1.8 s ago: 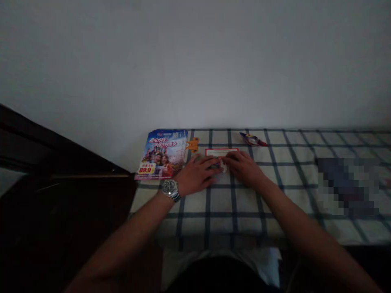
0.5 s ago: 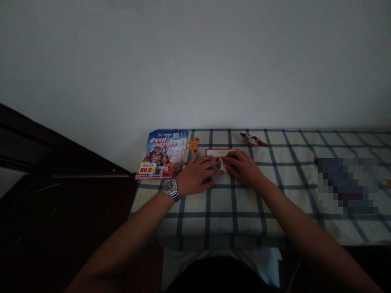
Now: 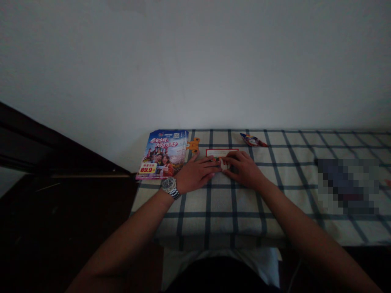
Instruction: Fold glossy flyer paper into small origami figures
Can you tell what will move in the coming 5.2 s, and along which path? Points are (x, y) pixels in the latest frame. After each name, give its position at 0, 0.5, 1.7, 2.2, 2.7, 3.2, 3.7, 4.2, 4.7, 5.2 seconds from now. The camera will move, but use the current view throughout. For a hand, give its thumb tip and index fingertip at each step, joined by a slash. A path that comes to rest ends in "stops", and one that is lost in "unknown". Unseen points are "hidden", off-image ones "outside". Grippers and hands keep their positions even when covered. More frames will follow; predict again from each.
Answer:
left hand: (214, 175)/(223, 171) (212, 173)/(221, 169) (202, 164)/(209, 160) (204, 163)/(209, 160) (215, 177)/(222, 168) (219, 181)/(224, 169) (222, 182)/(226, 167) (223, 181)/(227, 169) (222, 180)/(227, 169) (223, 184)/(226, 168)
right hand: (225, 170)/(222, 161) (225, 171)/(222, 160) (225, 171)/(221, 160) (225, 171)/(221, 159) (224, 170)/(222, 160) (228, 166)/(224, 162) (229, 166)/(224, 162) (228, 167)/(225, 163) (228, 169)/(225, 163) (233, 162)/(229, 160)

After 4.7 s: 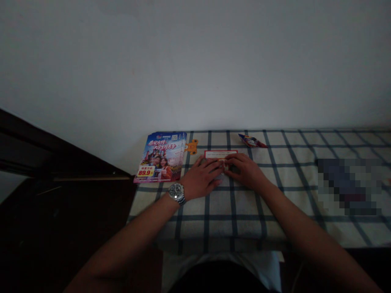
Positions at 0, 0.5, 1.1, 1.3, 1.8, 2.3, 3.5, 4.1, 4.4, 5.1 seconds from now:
folded glossy flyer paper: (221, 161) (221, 161) (222, 160) (221, 159) (214, 161) (213, 162) (219, 168) stops
right hand: (227, 171)/(224, 165) (232, 163)/(229, 161) (240, 158)/(238, 158) (240, 158)/(237, 157) (229, 167)/(225, 164) (230, 167)/(224, 163) (233, 158)/(233, 158) (232, 162)/(232, 160) (231, 167)/(231, 161) (231, 179)/(230, 164)

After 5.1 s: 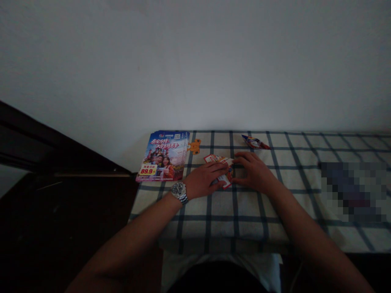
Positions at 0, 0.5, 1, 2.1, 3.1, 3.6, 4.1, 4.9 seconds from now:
left hand: (226, 185)/(231, 171) (225, 185)/(231, 172) (224, 182)/(229, 169) (218, 175)/(223, 168) (220, 178)/(224, 171) (220, 176)/(224, 172) (220, 173)/(222, 169) (219, 171)/(223, 168)
right hand: (233, 179)/(233, 164) (232, 182)/(233, 164) (233, 170)/(231, 162) (229, 176)/(225, 168) (229, 179)/(224, 170) (229, 177)/(224, 170) (228, 174)/(225, 171) (226, 171)/(226, 167)

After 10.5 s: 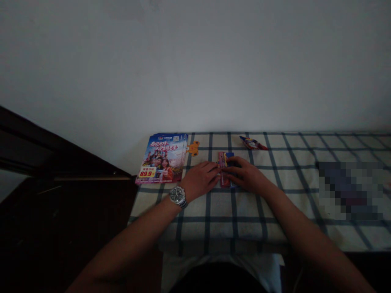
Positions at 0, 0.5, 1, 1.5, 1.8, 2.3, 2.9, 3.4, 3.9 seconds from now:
right hand: (229, 177)/(222, 171) (229, 176)/(223, 171) (232, 173)/(227, 171) (232, 173)/(227, 171) (232, 173)/(228, 171) (232, 172)/(227, 171) (232, 172)/(228, 172) (231, 170)/(228, 169) (230, 166)/(228, 167)

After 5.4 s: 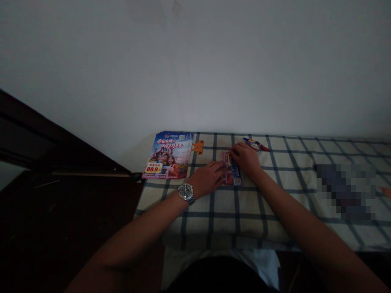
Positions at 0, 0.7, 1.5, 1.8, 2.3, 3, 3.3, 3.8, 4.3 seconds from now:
right hand: (231, 151)/(231, 153) (232, 167)/(232, 167) (231, 174)/(230, 170) (233, 180)/(230, 170) (234, 184)/(230, 173) (235, 183)/(230, 175) (234, 185)/(228, 175) (233, 174)/(227, 169) (230, 173)/(226, 169)

